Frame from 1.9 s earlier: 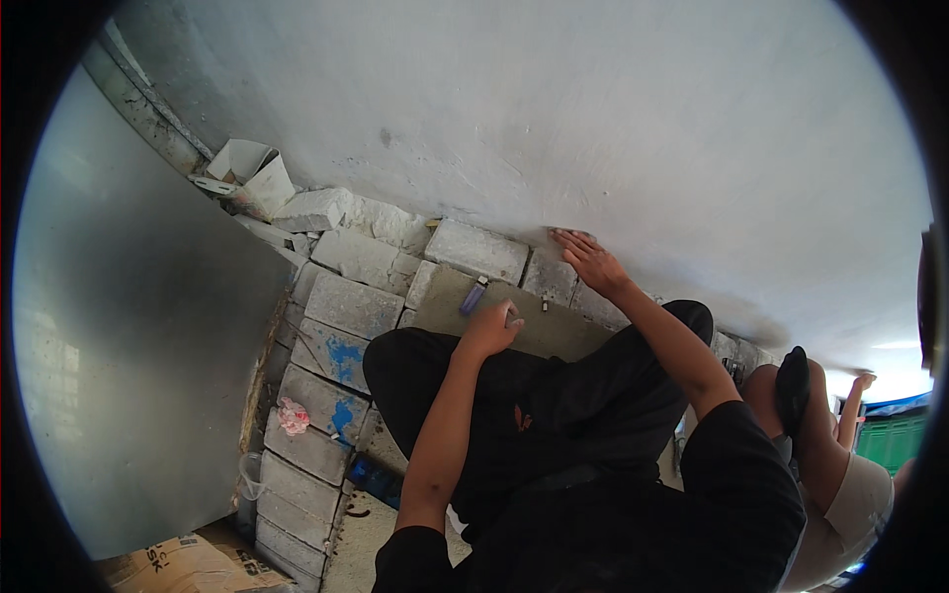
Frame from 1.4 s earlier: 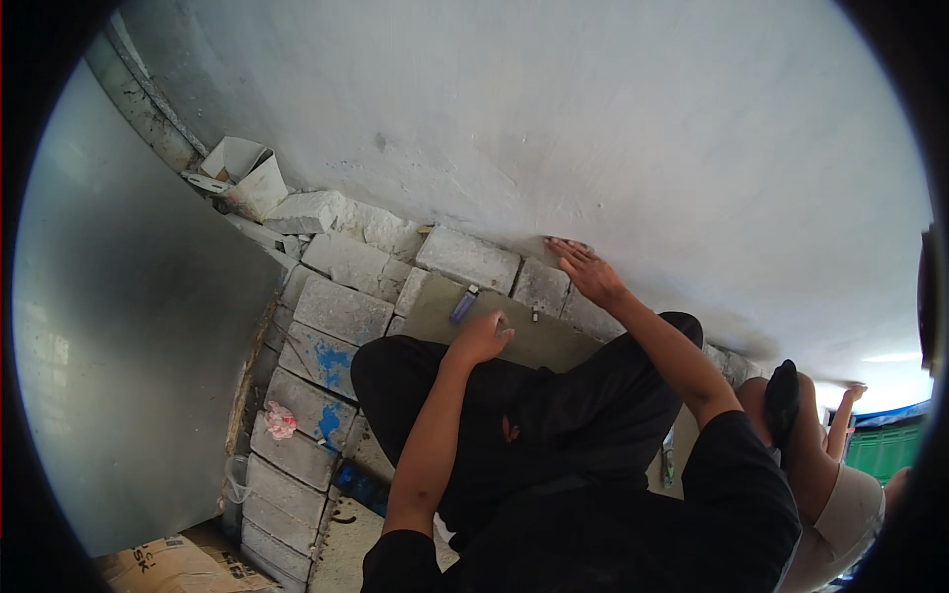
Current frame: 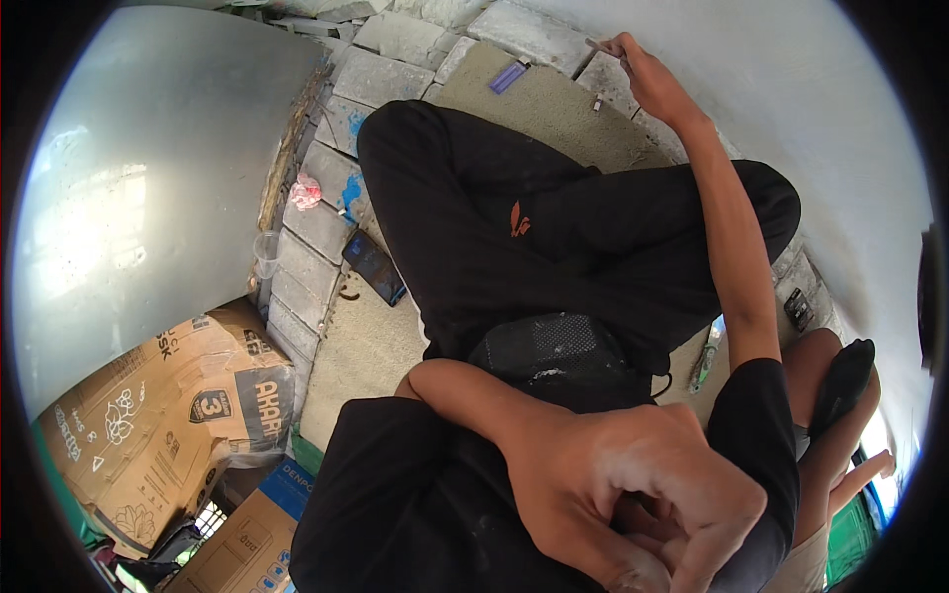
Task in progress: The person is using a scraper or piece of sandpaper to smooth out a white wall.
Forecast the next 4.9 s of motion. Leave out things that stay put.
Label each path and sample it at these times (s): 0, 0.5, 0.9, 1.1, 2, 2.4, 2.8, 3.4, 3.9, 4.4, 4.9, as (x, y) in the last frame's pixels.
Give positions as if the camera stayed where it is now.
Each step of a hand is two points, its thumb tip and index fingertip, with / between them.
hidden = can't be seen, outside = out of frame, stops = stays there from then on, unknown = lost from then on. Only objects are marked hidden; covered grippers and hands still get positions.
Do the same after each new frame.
small piece of brown sandpaper: (608, 47) (605, 46) hidden hidden hidden hidden hidden (606, 55) (633, 23) outside outside
left hand: outside outside/(628, 581) outside/(590, 540) outside/(578, 548) (579, 559)/(540, 526) (581, 548)/(542, 523) (479, 501)/(472, 480) (567, 168)/(539, 164) (481, 36)/(488, 47) (492, 32)/(497, 43) (487, 39)/(490, 53)
right hand: (631, 65)/(619, 49) (617, 48)/(610, 35) (626, 55)/(615, 37) (617, 51)/(608, 38) (616, 59)/(610, 55) (611, 62)/(607, 63) (614, 59)/(611, 59) (626, 66)/(617, 54) (636, 41)/(623, 31) outside outside

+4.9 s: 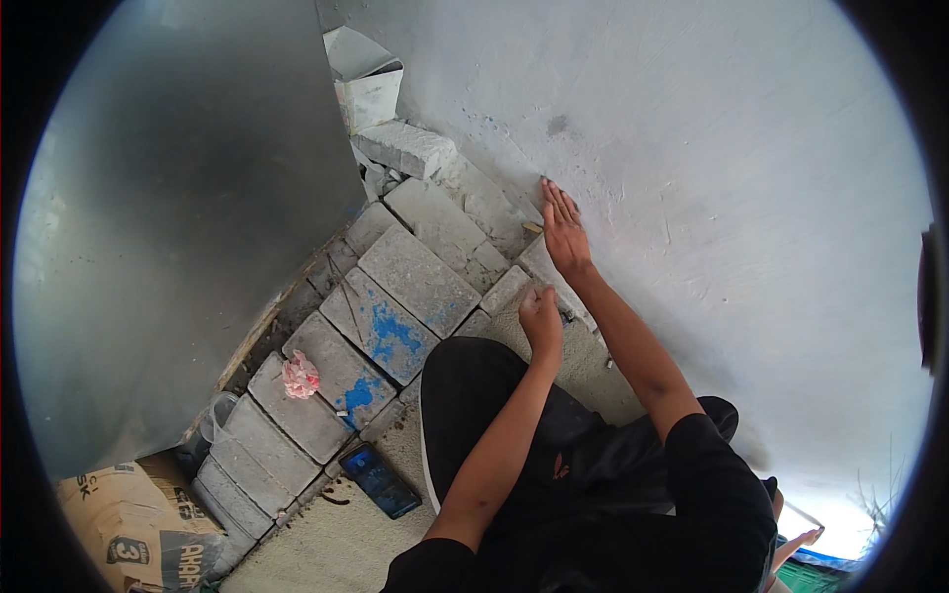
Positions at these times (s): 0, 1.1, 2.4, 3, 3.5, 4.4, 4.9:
small piece of brown sandpaper: (564, 200) (560, 200) (607, 352) (613, 345) (599, 363) (614, 374) (630, 342)
left hand: (551, 284)/(551, 302) (541, 276)/(540, 291) (607, 325)/(604, 334) (466, 455)/(447, 447) (416, 494)/(401, 495) (419, 534)/(409, 537) (411, 521)/(398, 525)
right hand: (548, 211)/(547, 197) (543, 211)/(543, 202) (613, 358)/(616, 343) (617, 361)/(620, 341) (607, 375)/(606, 353) (622, 384)/(621, 370) (639, 359)/(643, 340)

